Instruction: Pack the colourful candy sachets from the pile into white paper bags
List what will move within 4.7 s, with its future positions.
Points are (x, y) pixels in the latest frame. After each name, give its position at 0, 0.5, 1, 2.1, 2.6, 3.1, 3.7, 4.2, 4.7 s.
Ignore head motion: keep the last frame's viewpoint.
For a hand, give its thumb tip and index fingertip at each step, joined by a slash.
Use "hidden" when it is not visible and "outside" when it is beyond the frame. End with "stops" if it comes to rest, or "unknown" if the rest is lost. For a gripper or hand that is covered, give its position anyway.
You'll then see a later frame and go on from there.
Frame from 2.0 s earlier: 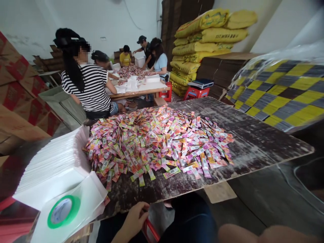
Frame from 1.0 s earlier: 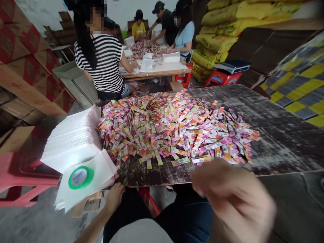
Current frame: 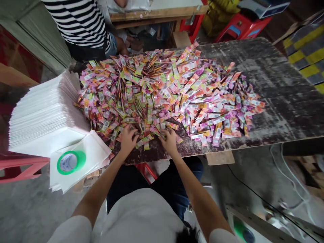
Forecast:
pile of colourful candy sachets: (165, 98) (164, 93) (164, 90) (179, 96) (168, 95) (170, 97) (174, 98) (178, 98) (178, 98)
left hand: (138, 134)/(137, 129) (140, 125)/(130, 113) (148, 120)/(136, 112) (124, 119)/(112, 113) (162, 142)/(154, 128) (163, 134)/(158, 123) (151, 129)/(149, 130) (161, 142)/(156, 147) (164, 172)/(161, 171)
right hand: (159, 136)/(160, 131) (166, 128)/(171, 118) (180, 117)/(192, 111) (150, 121)/(149, 111) (161, 138)/(175, 126) (167, 129)/(177, 119) stops

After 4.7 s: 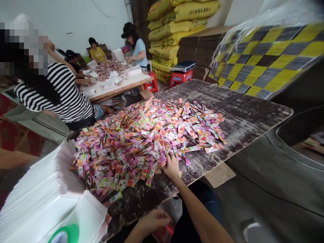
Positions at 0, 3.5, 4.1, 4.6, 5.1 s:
left hand: (170, 220)/(170, 222) (119, 227)/(121, 226) (142, 176)/(139, 168) (135, 165)/(129, 156) (139, 144)/(131, 140)
right hand: (161, 163)/(165, 152) (161, 242)/(156, 239) (159, 172)/(160, 164) (162, 162)/(168, 155) (153, 145)/(158, 137)

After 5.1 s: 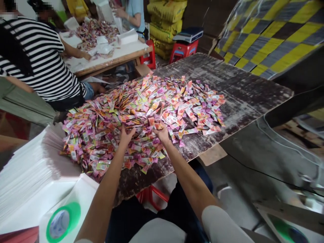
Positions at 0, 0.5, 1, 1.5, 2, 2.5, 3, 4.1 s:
pile of colourful candy sachets: (142, 120) (144, 117) (141, 118) (140, 118) (145, 114) (146, 119) stops
left hand: (135, 127)/(125, 123) (108, 129)/(107, 129) (135, 160)/(122, 146) (153, 143)/(150, 132) (129, 139)/(121, 129) (126, 143)/(124, 137) (121, 152)/(116, 161) (128, 161)/(127, 171)
right hand: (150, 127)/(155, 120) (115, 134)/(112, 121) (149, 172)/(150, 153) (164, 137)/(162, 128) (163, 139)/(167, 128) (180, 151)/(181, 144) (195, 176)/(198, 172) (197, 174)/(200, 171)

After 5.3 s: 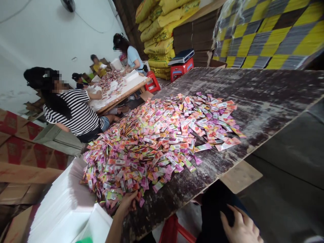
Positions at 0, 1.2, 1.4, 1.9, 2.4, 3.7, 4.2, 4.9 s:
pile of colourful candy sachets: (152, 140) (152, 140) (152, 140) (148, 141) (149, 138) (155, 136) (154, 140) (139, 151)
right hand: (224, 209)/(229, 205) (222, 211)/(228, 206) (221, 211)/(227, 205) (203, 189)/(206, 182) (180, 176)/(181, 168) (180, 177)/(179, 173) (181, 179)/(180, 174) (180, 179)/(181, 175)

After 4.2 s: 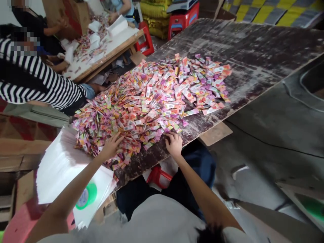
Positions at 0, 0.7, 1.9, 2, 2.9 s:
pile of colourful candy sachets: (144, 105) (129, 114) stops
left hand: (119, 147)/(124, 136) (95, 173)/(95, 165) (134, 158)/(134, 151) (135, 160)/(135, 154) (129, 154)/(127, 154)
right hand: (167, 138)/(166, 135) (166, 138)/(167, 135) (156, 142)/(155, 139) (157, 142)/(156, 140) (153, 139)/(153, 135)

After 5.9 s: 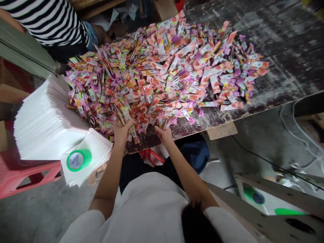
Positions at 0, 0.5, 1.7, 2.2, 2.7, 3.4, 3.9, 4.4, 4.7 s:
pile of colourful candy sachets: (159, 78) (160, 75) (161, 77) (155, 77) (157, 77) (148, 77) (155, 75) stops
handful of green and orange sachets: hidden hidden hidden (129, 104) (111, 107) (159, 123) (160, 120) (157, 117) (147, 118)
handful of pink and orange sachets: hidden hidden hidden (171, 113) (193, 111) (202, 104) (210, 120) (199, 118) (205, 122)
right hand: (156, 125)/(159, 124) (144, 122)/(147, 121) (131, 126)/(132, 124) (164, 114)/(167, 115) (182, 114)/(183, 116) (197, 112)/(202, 109) (200, 120)/(201, 120) (192, 121)/(198, 118) (196, 125)/(199, 126)

